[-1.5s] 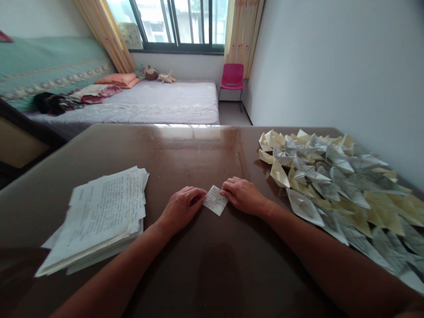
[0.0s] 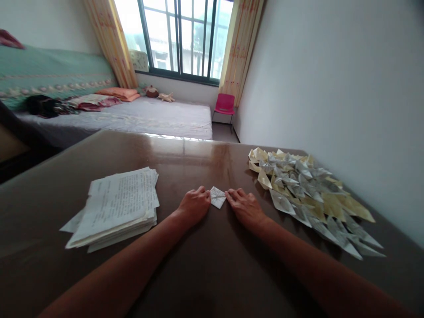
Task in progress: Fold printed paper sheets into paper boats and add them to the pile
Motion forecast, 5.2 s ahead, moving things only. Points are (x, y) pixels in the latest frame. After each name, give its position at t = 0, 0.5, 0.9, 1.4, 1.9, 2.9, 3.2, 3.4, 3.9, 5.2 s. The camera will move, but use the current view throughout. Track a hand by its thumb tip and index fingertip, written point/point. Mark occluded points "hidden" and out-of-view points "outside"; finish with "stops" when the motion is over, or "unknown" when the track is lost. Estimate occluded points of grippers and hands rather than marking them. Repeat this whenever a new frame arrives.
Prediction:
white folded paper boat: (218, 197) (218, 199) (216, 205) (219, 190) stops
left hand: (207, 201)/(210, 202) (212, 198)/(214, 195) (215, 199)/(216, 196) (214, 194)/(212, 186) (214, 201)/(216, 201) (214, 201)/(215, 201) (213, 194)/(213, 191) (212, 194)/(215, 187) (212, 198)/(219, 194) (208, 203)/(213, 199)
right hand: (233, 203)/(224, 194) (220, 197)/(223, 194) (221, 193)/(221, 193) (223, 193)/(223, 193) (226, 202)/(223, 200) (229, 198)/(226, 198) (225, 190)/(226, 192) (224, 189)/(226, 191) (223, 189)/(228, 191) (232, 201)/(230, 204)

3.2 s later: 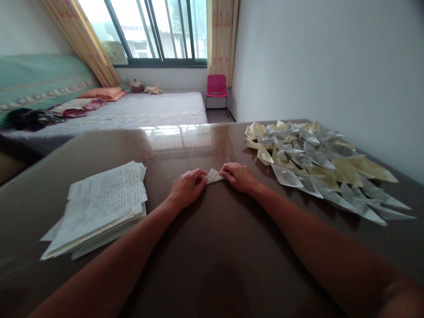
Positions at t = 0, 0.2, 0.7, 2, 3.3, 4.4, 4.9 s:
left hand: (206, 180)/(207, 176) (206, 179)/(209, 171) (207, 183)/(214, 179) (202, 189)/(208, 185) (208, 178)/(209, 171) (202, 184)/(206, 182) (204, 186)/(207, 186)
right hand: (221, 173)/(222, 175) (219, 172)/(223, 175) (218, 173)/(224, 174) (229, 184)/(228, 187) (213, 180)/(208, 173) (220, 182)/(215, 180) (217, 184)/(217, 183)

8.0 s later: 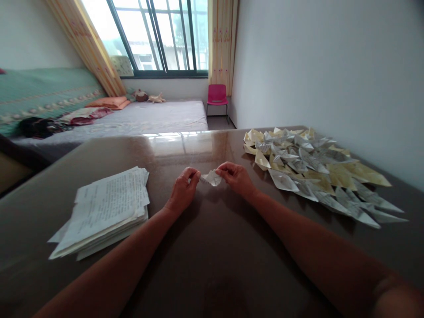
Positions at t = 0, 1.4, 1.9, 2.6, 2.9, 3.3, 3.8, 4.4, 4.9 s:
white folded paper boat: (211, 178) (211, 175) (210, 177) (214, 179) (211, 180) (209, 181) (210, 181) (271, 157) hidden
left hand: (201, 174)/(200, 178) (206, 178)/(200, 179) (207, 180)/(201, 180) (202, 186)/(202, 184) (203, 186)/(204, 183) (209, 189)/(209, 177) (211, 191)/(211, 174) (210, 193)/(215, 189) (129, 225)/(122, 207)
right hand: (216, 172)/(217, 176) (215, 178)/(217, 166) (217, 178)/(216, 174) (225, 183)/(224, 174) (224, 179)/(221, 179) (222, 180)/(218, 180) (221, 178)/(217, 179) (274, 165)/(266, 155) (228, 207)/(220, 209)

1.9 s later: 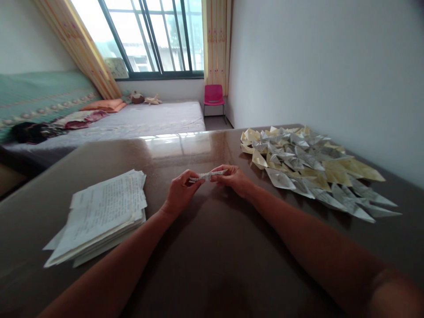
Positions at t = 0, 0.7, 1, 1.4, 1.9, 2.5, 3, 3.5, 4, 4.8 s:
white folded paper boat: (207, 178) (211, 179) (209, 181) (206, 182) (207, 182) (267, 156) hidden hidden hidden hidden
left hand: (204, 181)/(198, 182) (199, 187)/(199, 185) (201, 187)/(202, 184) (207, 190)/(206, 178) (209, 192)/(208, 175) (207, 194)/(212, 189) (126, 229)/(119, 211) (121, 226)/(117, 220) (117, 232)/(115, 227) (121, 239)/(117, 227)
right hand: (214, 178)/(213, 175) (223, 183)/(222, 174) (221, 179)/(218, 180) (219, 180)/(216, 181) (218, 179)/(215, 180) (270, 164)/(262, 154) (226, 207)/(218, 209) (232, 212)/(222, 215) (232, 216)/(223, 221) (233, 216)/(224, 221)

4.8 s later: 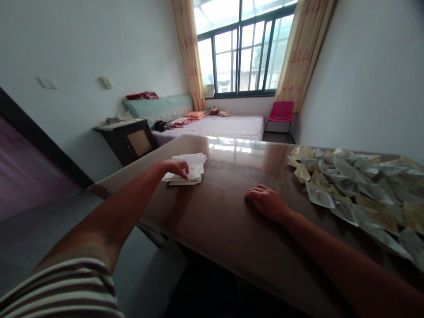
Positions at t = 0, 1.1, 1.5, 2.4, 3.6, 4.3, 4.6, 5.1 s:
white printed paper sheet: (187, 166) (187, 166) (187, 166) (185, 165) (239, 187) (241, 183) (242, 178) (243, 179)
left hand: (188, 180)/(187, 175) (189, 177)/(188, 172) (187, 176)/(186, 174) (187, 169)/(184, 169) (240, 203)/(242, 202) (236, 190)/(234, 186) (236, 184)/(236, 178) (233, 178)/(236, 178)
right hand: (253, 198)/(246, 199) (253, 198)/(246, 200) (253, 199)/(245, 201) (252, 198)/(244, 200) (250, 196)/(242, 184) (255, 187)/(261, 193) (255, 180)/(260, 188) (256, 180)/(257, 172)

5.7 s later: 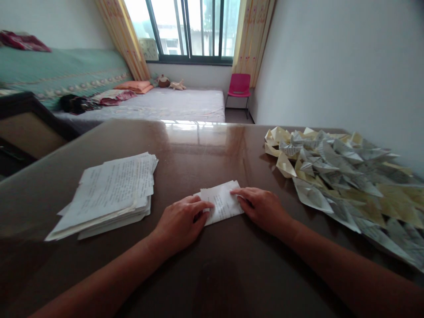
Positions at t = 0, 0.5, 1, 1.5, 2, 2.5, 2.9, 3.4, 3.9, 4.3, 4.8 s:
white printed paper sheet: (220, 202) (219, 202) (220, 200) (219, 199) (219, 200) (219, 200) (218, 199) (231, 215) (230, 217) (226, 209) (225, 222)
left hand: (208, 213)/(214, 208) (203, 214)/(211, 206) (207, 217)/(218, 208) (225, 245)/(234, 215) (218, 236)/(228, 218) (209, 222)/(216, 217) (204, 224)/(212, 217) (215, 208)/(217, 204) (216, 211)/(217, 207) (204, 203)/(211, 199) (205, 220)/(218, 212)
right hand: (240, 200)/(231, 194) (236, 197)/(231, 194) (234, 197)/(231, 193) (236, 195)/(232, 192) (239, 211)/(231, 211) (233, 223)/(236, 213) (242, 206)/(237, 206) (246, 190)/(244, 194) (243, 192)/(242, 195) (246, 221)/(237, 219) (246, 240)/(233, 239)

